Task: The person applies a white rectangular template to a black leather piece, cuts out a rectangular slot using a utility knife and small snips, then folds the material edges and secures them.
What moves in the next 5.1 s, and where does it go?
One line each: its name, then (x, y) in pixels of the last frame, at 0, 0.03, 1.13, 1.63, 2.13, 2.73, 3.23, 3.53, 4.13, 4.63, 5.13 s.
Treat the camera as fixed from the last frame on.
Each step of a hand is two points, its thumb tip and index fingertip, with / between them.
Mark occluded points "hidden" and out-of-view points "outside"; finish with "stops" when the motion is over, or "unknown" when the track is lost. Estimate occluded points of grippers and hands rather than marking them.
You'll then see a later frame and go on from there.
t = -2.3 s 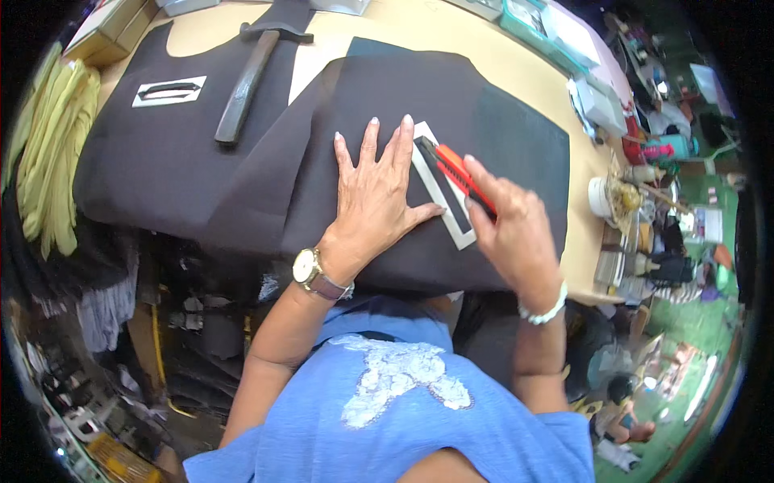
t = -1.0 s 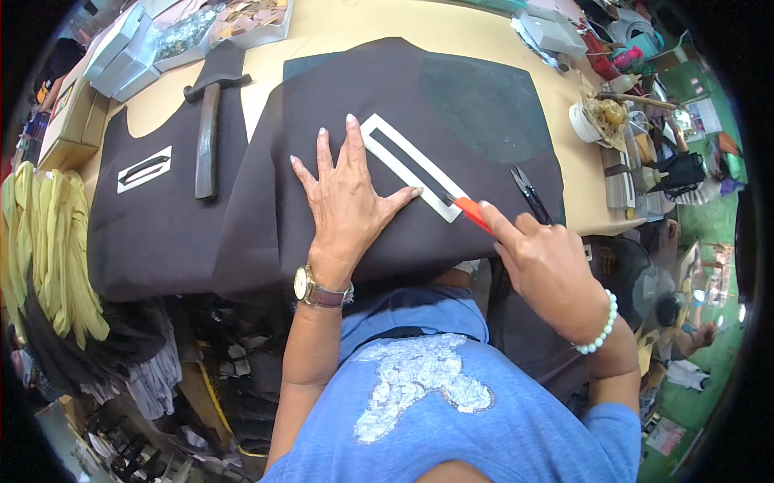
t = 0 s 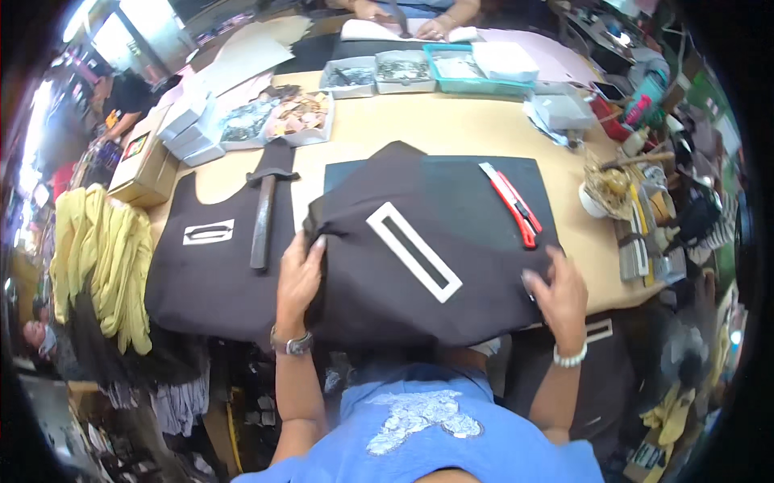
dark fabric panel with white rectangular frame: (405, 254) (407, 253) (410, 281) (410, 284) (408, 291) (407, 288) (418, 261) (415, 259) (419, 262) (428, 273) (421, 274)
black thread snips: (532, 291) (534, 290) (450, 292) (446, 288) (443, 289) (439, 289) (447, 297) (447, 297) (450, 291) (461, 306) (468, 274)
left hand: (329, 238)/(324, 234) (332, 235)/(328, 234) (404, 248)/(402, 250) (404, 258)/(389, 260) (410, 265)/(411, 263) (408, 259)/(413, 259) (421, 266)/(426, 265) (425, 269)/(430, 269) (428, 268)/(433, 269) (442, 274)/(447, 269) (434, 280)/(439, 275)
right hand: (537, 265)/(552, 246) (535, 280)/(550, 260) (449, 284)/(440, 263) (448, 273)/(453, 269) (446, 273)/(451, 269) (440, 282)/(450, 280) (456, 284)/(459, 287) (455, 285)/(461, 286) (456, 287)/(464, 287) (469, 291)/(457, 277) (452, 271)/(455, 263)

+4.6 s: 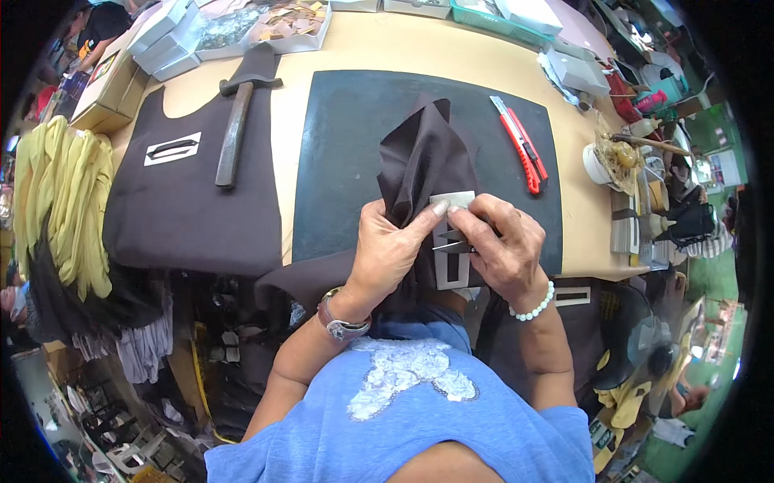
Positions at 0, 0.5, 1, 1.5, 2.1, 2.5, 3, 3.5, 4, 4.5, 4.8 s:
dark fabric panel with white rectangular frame: (423, 199) (415, 200) (384, 208) (331, 269) (152, 203) (340, 191) (335, 181) (331, 184) (337, 188) stops
black thread snips: (460, 243) (471, 207) (475, 254) (402, 246) (476, 198) (448, 229) (445, 225) (444, 216) (433, 223) stops
left hand: (439, 203)/(444, 198) (429, 209)/(433, 204) (382, 179)/(385, 167) (303, 236)/(334, 212) (158, 168)/(145, 164) (407, 180)/(411, 169) (406, 175)/(409, 165) (407, 186)/(408, 176) (398, 180)/(397, 168) (403, 189)/(400, 175) (401, 189)/(397, 173)
right hand: (466, 227)/(457, 208) (449, 201)/(455, 192) (452, 262)/(455, 238) (411, 240)/(397, 215) (478, 200)/(474, 179) (459, 220)/(442, 197) (453, 208)/(448, 207) (446, 196)/(451, 195) (445, 222)/(443, 222) (448, 211)/(446, 212) (447, 208)/(444, 208)

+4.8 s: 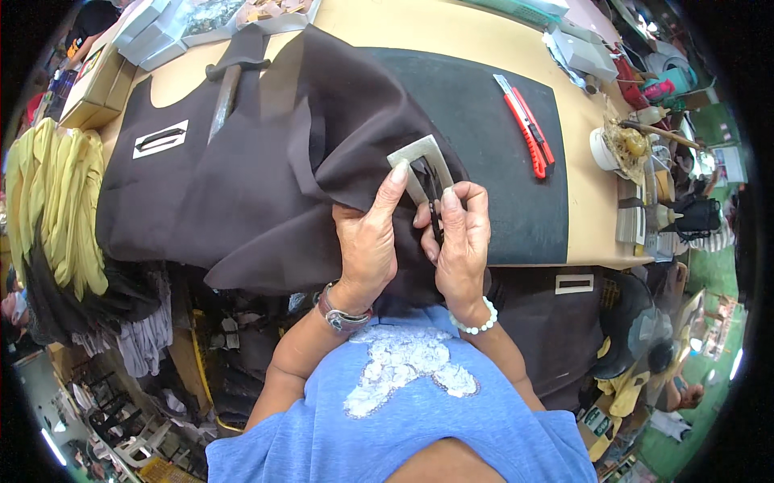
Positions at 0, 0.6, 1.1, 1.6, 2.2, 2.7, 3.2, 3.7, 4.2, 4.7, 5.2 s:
dark fabric panel with white rectangular frame: (333, 169) (338, 167) (337, 176) (338, 179) (343, 182) (337, 183) (353, 182) (349, 191) (332, 198) (358, 229) (374, 228)
black thread snips: (434, 205) (444, 205) (448, 208) (446, 207) hidden hidden (528, 223) stops
left hand: (400, 172)/(396, 155) (410, 178)/(404, 159) (415, 180)/(407, 159) (415, 180)/(408, 158) (414, 179)/(408, 158) (414, 185)/(408, 163) (405, 179)/(401, 158) (369, 167)/(352, 145) (425, 214)/(433, 194) (416, 212)/(424, 203) (414, 211)/(424, 204)
right hand: (450, 193)/(447, 193) (457, 195)/(462, 190) (458, 193)/(463, 188) (456, 193)/(461, 191) (461, 197)/(462, 174) (436, 177)/(442, 171) (438, 124)/(443, 118) (465, 225)/(472, 190) (462, 219)/(462, 180) (464, 224)/(456, 207) (467, 213)/(473, 180)

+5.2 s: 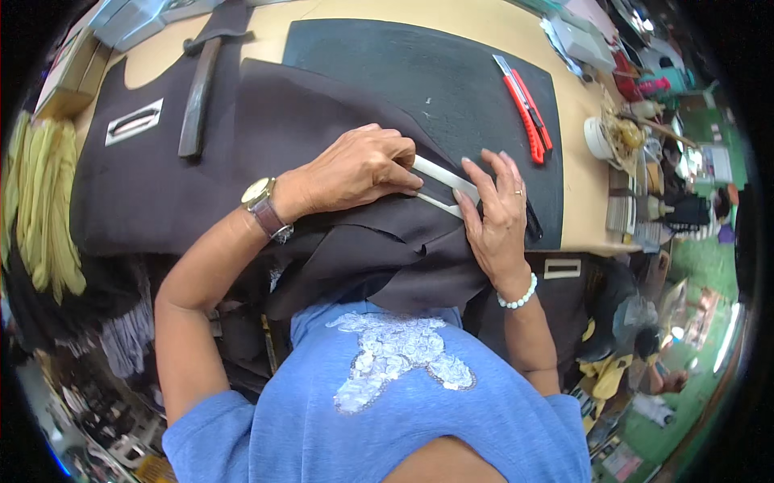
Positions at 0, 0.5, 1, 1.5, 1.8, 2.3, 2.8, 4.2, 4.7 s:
dark fabric panel with white rectangular frame: (363, 211) (369, 208) (346, 203) (335, 204) (366, 179) (126, 96) outside (378, 122) (360, 140)
left hand: (406, 194)/(418, 186) (366, 179)/(363, 167) (341, 171)/(334, 145) (339, 178)/(334, 140) (364, 222)/(367, 185) (363, 165)/(264, 55) (201, 34)/(200, 22) (286, 223)/(323, 174) (385, 218)/(376, 212)
right hand: (461, 196)/(469, 162) (437, 190)/(453, 140) (402, 172)/(413, 120) (346, 167)/(350, 97) (317, 121)/(341, 73) unknown

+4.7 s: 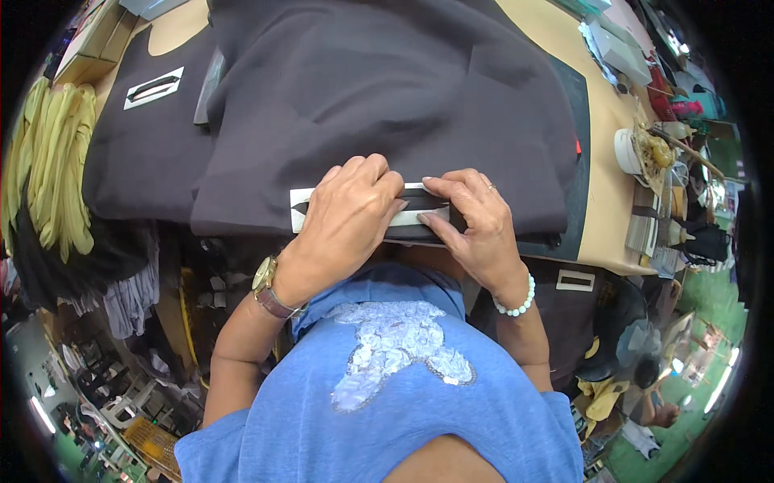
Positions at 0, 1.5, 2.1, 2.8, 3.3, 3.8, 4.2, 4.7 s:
dark fabric panel with white rectangular frame: (381, 121) (378, 119) (381, 116) (379, 119) (366, 123) (354, 124) (346, 124) (345, 124)
left hand: (399, 204)/(391, 197) (388, 201)/(383, 195) (372, 208)/(373, 198) (364, 215)/(354, 200) (355, 217)/(341, 201) (320, 222)/(305, 206) (314, 225)/(294, 205) (311, 240)/(293, 200)
right hand: (431, 218)/(433, 184) (424, 217)/(426, 187) (425, 218)/(426, 197) (416, 192)/(433, 134) (408, 195)/(424, 134) (391, 194)/(392, 133) unknown

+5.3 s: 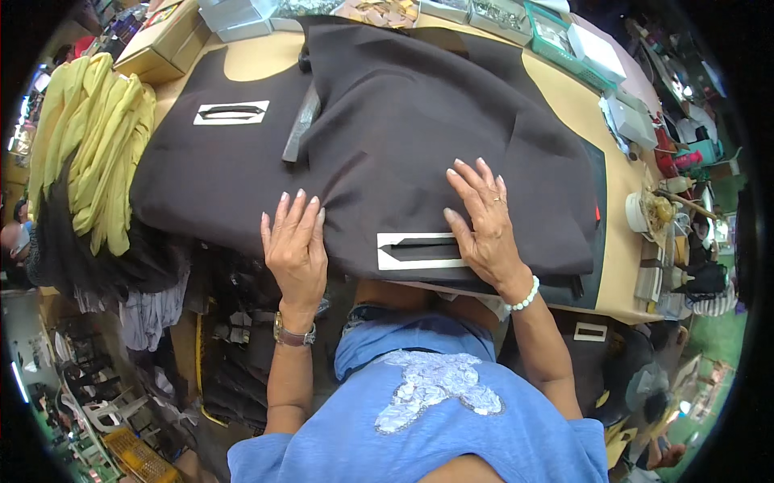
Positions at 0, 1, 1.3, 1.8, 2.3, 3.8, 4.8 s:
dark fabric panel with white rectangular frame: (435, 163) (194, 385) (149, 335) (232, 183) (265, 166) (278, 154) (266, 161)
left hand: (321, 215)/(317, 200) (86, 422)/(82, 417) (15, 242)/(18, 236) (140, 100)/(141, 100) (180, 86)/(178, 83) (209, 72)/(197, 60) (210, 111)/(200, 101)
right hand: (449, 215)/(453, 174) outside (178, 329)/(136, 270) (352, 91)/(357, 62) (363, 64)/(378, 41) (357, 67)/(375, 39) (354, 66)/(372, 38)

